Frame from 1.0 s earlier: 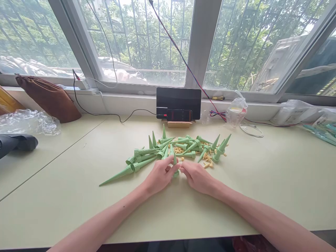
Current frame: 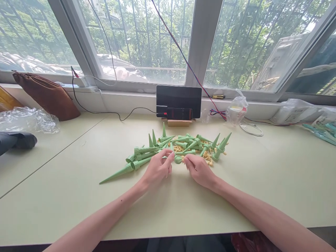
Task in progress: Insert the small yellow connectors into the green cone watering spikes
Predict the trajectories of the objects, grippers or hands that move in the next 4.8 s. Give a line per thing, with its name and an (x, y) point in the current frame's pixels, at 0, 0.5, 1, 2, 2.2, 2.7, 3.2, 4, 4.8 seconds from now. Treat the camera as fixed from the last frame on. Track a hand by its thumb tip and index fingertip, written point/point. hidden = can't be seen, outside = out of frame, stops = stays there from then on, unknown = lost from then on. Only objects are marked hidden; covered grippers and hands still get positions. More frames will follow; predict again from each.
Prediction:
green cone watering spike: (177, 160) (178, 168) (175, 167) (177, 168) (177, 168) (178, 167) (176, 165) (175, 163) (179, 164)
small yellow connector: (183, 160) (181, 161) (180, 159) (181, 161) (181, 161) (181, 159) (181, 163) (179, 161) (173, 160)
left hand: (175, 154)/(175, 158) (179, 157)/(180, 162) (177, 156)/(179, 156) (179, 160)/(180, 158) (179, 161)/(180, 157) (180, 161)/(180, 153) (184, 168)/(182, 155) (182, 165)/(180, 155) (182, 162)/(184, 151)
right hand: (185, 159)/(188, 169) (183, 161)/(181, 163) (182, 161)/(180, 161) (182, 163)/(182, 161) (182, 162)/(182, 160) (183, 159)/(184, 160) (184, 161)/(180, 162) (185, 158)/(187, 164) (183, 159)/(181, 155)

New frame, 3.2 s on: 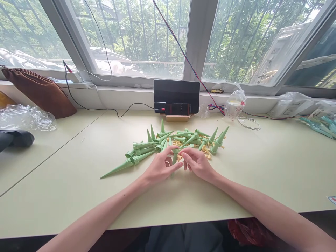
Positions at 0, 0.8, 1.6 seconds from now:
small yellow connector: (180, 157) (178, 155) (172, 154)
right hand: (183, 155)/(179, 157) (183, 152)/(185, 158) (182, 153)/(179, 150)

